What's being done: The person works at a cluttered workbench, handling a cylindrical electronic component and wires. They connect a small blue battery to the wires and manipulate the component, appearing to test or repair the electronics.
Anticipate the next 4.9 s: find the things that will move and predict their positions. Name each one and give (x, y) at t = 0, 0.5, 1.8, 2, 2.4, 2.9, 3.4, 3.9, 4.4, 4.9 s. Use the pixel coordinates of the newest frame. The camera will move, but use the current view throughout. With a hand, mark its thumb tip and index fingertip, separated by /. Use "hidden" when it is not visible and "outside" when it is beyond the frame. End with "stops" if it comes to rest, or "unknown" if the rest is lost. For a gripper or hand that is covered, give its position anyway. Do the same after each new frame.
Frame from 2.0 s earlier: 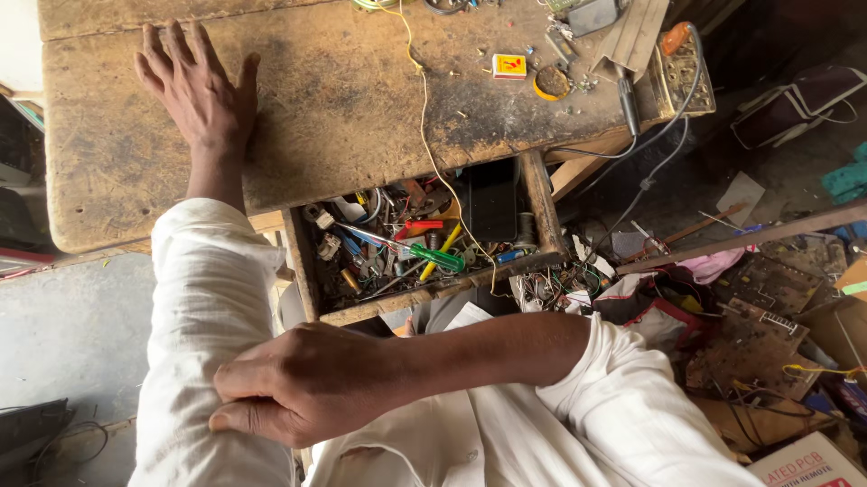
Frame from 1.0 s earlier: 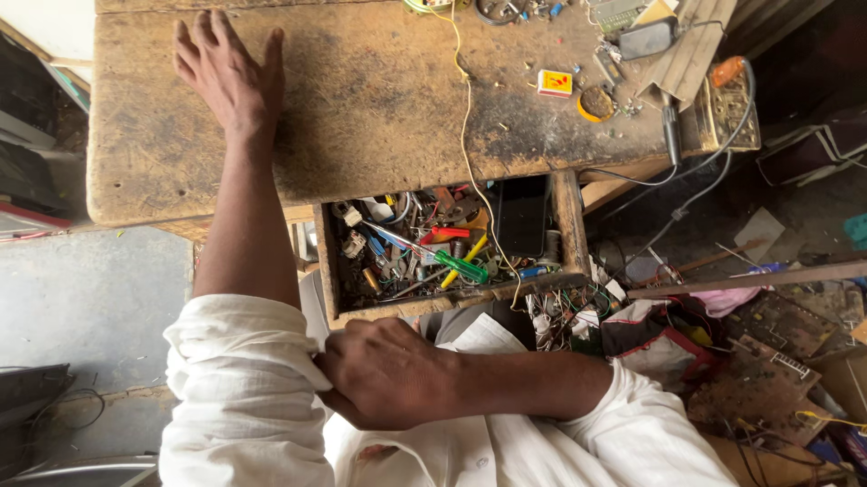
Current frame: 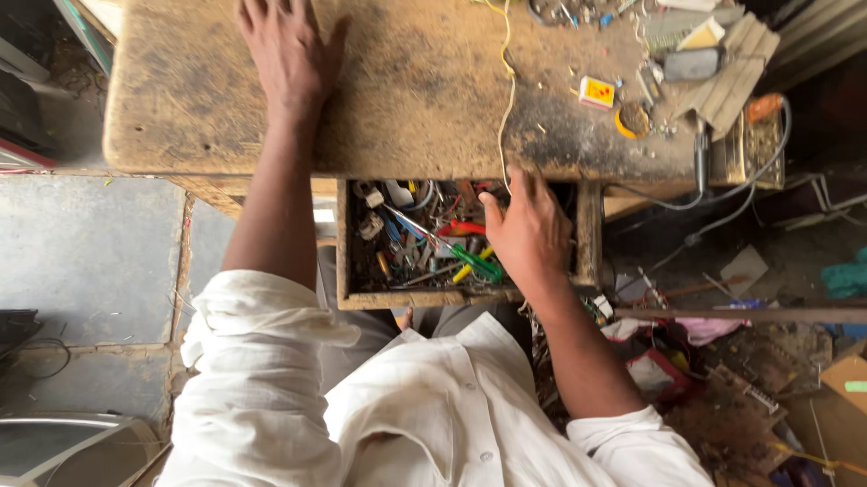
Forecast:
brass-coloured round speaker: outside outside (465, 68) (465, 68) (465, 68) (465, 68) (465, 68) (465, 68) (469, 64) (478, 92)
left hand: (346, 15)/outside outside outside outside (497, 113)/(480, 88) (489, 127)/(488, 98) (498, 137)/(487, 108) (475, 105)/(453, 98) (462, 102)/(451, 95) (475, 110)/(464, 103)
right hand: (482, 192)/(513, 164) outside (550, 47)/(539, 42) (560, 44)/(552, 39) (551, 37)/(551, 35) (523, 65)/(519, 60) (510, 82)/(508, 83) (509, 80)/(507, 83) (486, 99)/(496, 96) (497, 110)/(508, 103)

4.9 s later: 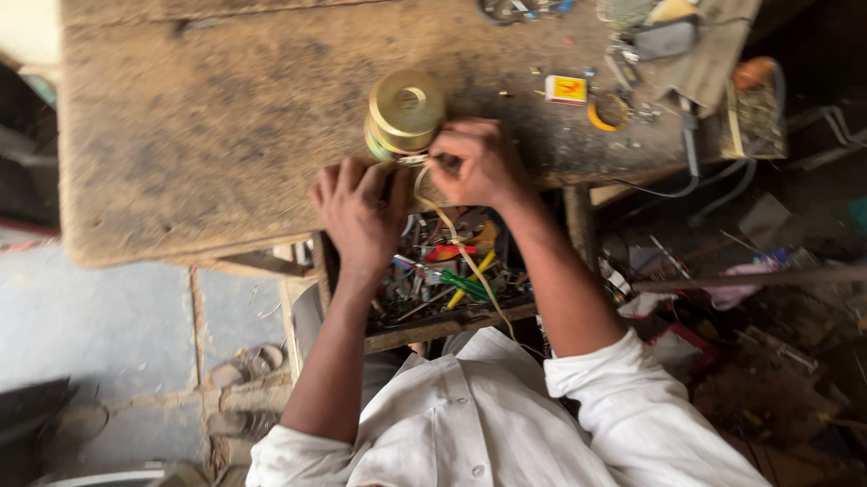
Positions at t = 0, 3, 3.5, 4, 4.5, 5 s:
yellow and white speaker wire: (467, 257) (467, 257) (500, 285) (554, 338) (588, 316) (479, 387)
black and copper battery: hidden hidden (447, 330) (528, 345) (466, 338) (436, 283)
left hand: (404, 172)/(392, 167) (382, 306)/(390, 286) (449, 348)/(453, 330) (515, 356)/(516, 334) (453, 341)/(452, 320) (466, 252)/(471, 238)
right hand: (430, 163)/(441, 155) (526, 128)/(528, 123) (519, 364)/(531, 339) (604, 331)/(613, 308) (774, 237)/(789, 213) (501, 301)/(490, 283)

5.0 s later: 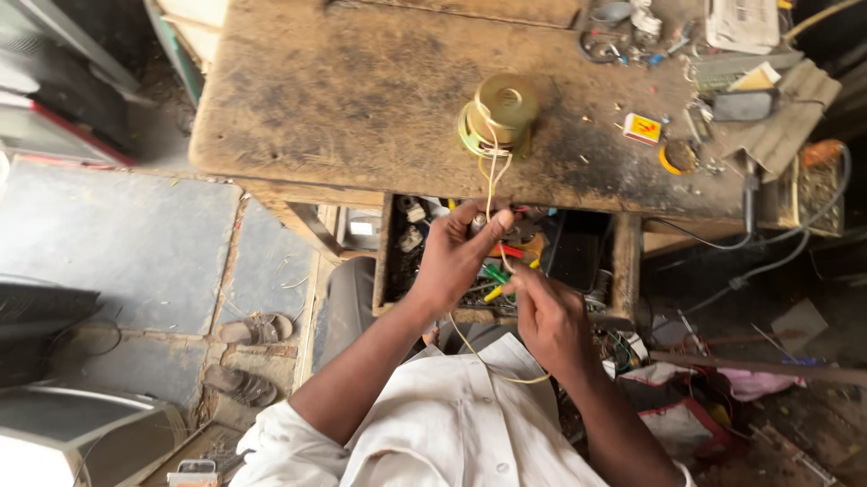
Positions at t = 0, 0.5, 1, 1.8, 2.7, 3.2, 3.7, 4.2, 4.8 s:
yellow and white speaker wire: (481, 360) (489, 365) (487, 362) (485, 357) (494, 361) (485, 358) (473, 348) (470, 342) (477, 341)
wooden drawer of tools: (512, 261) (512, 261) (512, 261) (512, 261) (512, 261) (514, 266) (514, 285) stops
black and copper battery: (480, 223) (470, 266) (468, 262) (436, 253) (434, 279) (433, 291) stops
left hand: (505, 223)/(511, 215) (498, 263)/(502, 248) (480, 271)/(482, 240) (445, 266)/(445, 241) (454, 318)/(441, 289) (447, 328)/(443, 311) (446, 354)/(444, 336) (450, 277)/(459, 255) (468, 292)/(480, 268)
right hand: (522, 282)/(517, 263) (540, 252)/(530, 231) (527, 253)/(520, 242) (560, 273)/(566, 270) (682, 297)/(684, 303) (548, 312)/(557, 314) (549, 328)/(557, 328) (546, 324)/(555, 324) (557, 327)/(566, 329)

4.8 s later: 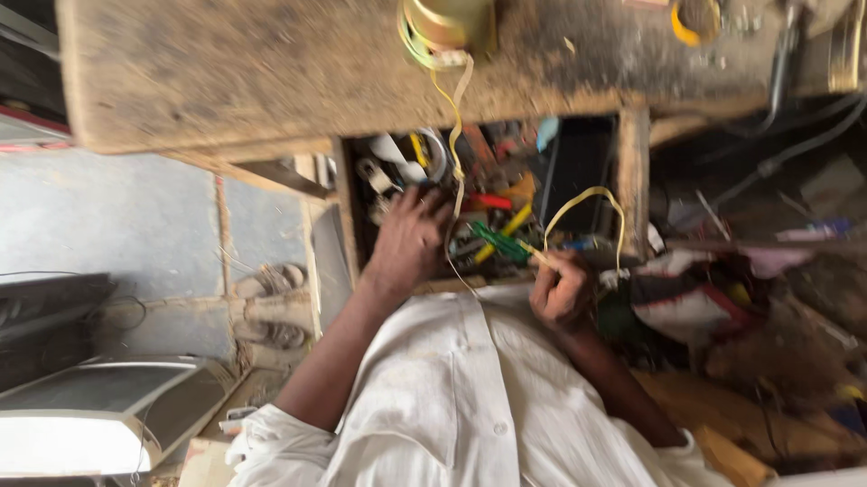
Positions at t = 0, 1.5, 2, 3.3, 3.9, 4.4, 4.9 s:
yellow and white speaker wire: (463, 280) (454, 218) (456, 216) (508, 312) (506, 313) (502, 306) (498, 299)
small blue battery: (583, 245) hidden (620, 246) (483, 221) (483, 228) (465, 205) (466, 202)
left hand: (443, 232)/(452, 203) (578, 248)/(585, 247) (618, 240)/(628, 226) (492, 235)/(500, 211) (490, 232)/(498, 209) (465, 195)/(472, 186) (468, 194)/(474, 187)
right hand: (546, 255)/(555, 258) (697, 264)/(705, 269) (717, 262)/(725, 263) (546, 220)/(551, 208) (543, 216)/(548, 205) (518, 239)/(524, 229) (512, 243)/(517, 236)

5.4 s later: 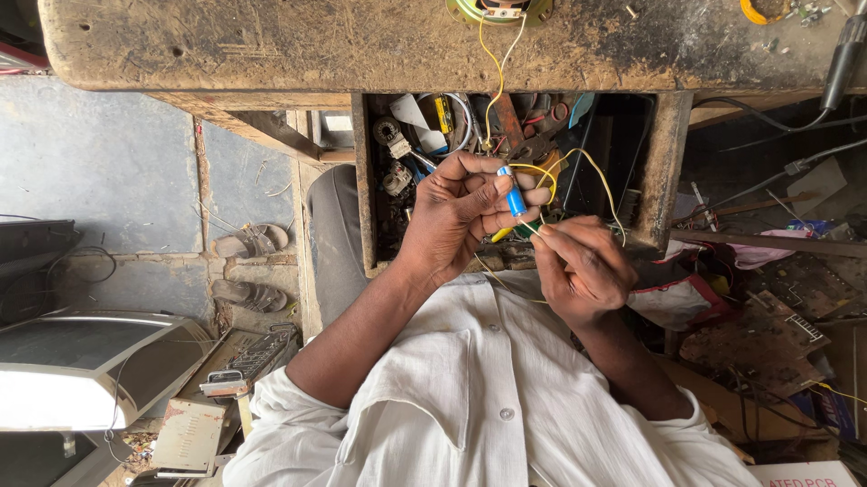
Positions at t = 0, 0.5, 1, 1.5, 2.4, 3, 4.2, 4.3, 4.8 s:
yellow and white speaker wire: (522, 296) (524, 298) (524, 299) (525, 301) (525, 301) (531, 291) (400, 45) stops
small blue battery: (512, 193) (513, 194) (511, 195) (514, 195) (514, 195) (499, 183) outside outside outside
left hand: (499, 177)/(506, 169) (499, 178)/(506, 170) (498, 179)/(505, 168) (515, 210)/(511, 176) (512, 210)/(511, 176) (496, 199)/(493, 159) (386, 12)/outside (387, 14)/outside (385, 7)/outside
right hand: (538, 235)/(547, 230) (542, 235)/(549, 231) (544, 235)/(554, 230) (546, 236)/(554, 230) (541, 236)/(550, 233) (623, 180)/(629, 172) (425, 28)/outside stops

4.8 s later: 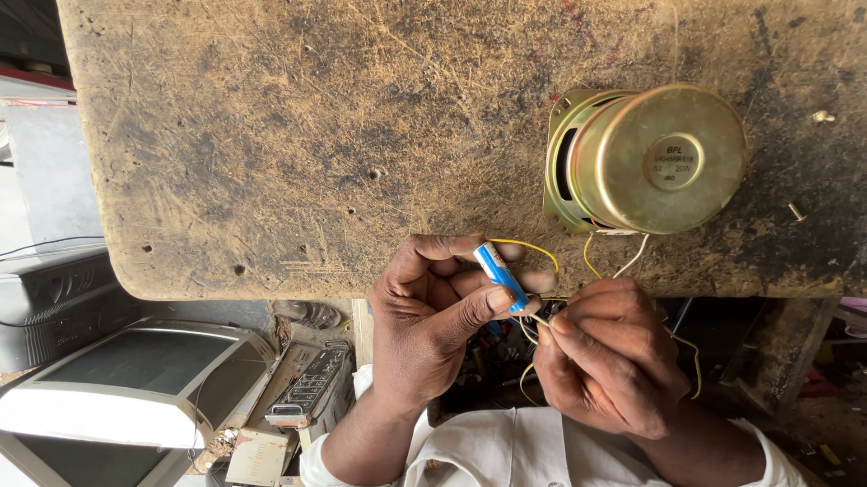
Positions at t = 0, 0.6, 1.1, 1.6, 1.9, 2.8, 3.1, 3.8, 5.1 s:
yellow and white speaker wire: (524, 376) (527, 378) (532, 403) (542, 486) outside outside outside outside outside
small blue battery: (501, 277) (499, 276) (502, 280) (506, 295) (535, 404) outside outside outside outside
left hand: (498, 296)/(480, 250) (495, 294)/(481, 251) (496, 292)/(480, 255) (504, 302)/(486, 279) (528, 411)/(514, 386) outside outside outside outside
right hand: (546, 326)/(560, 316) (544, 324)/(555, 319) (542, 330)/(553, 326) (576, 376)/(594, 397) (604, 476)/outside outside outside outside outside

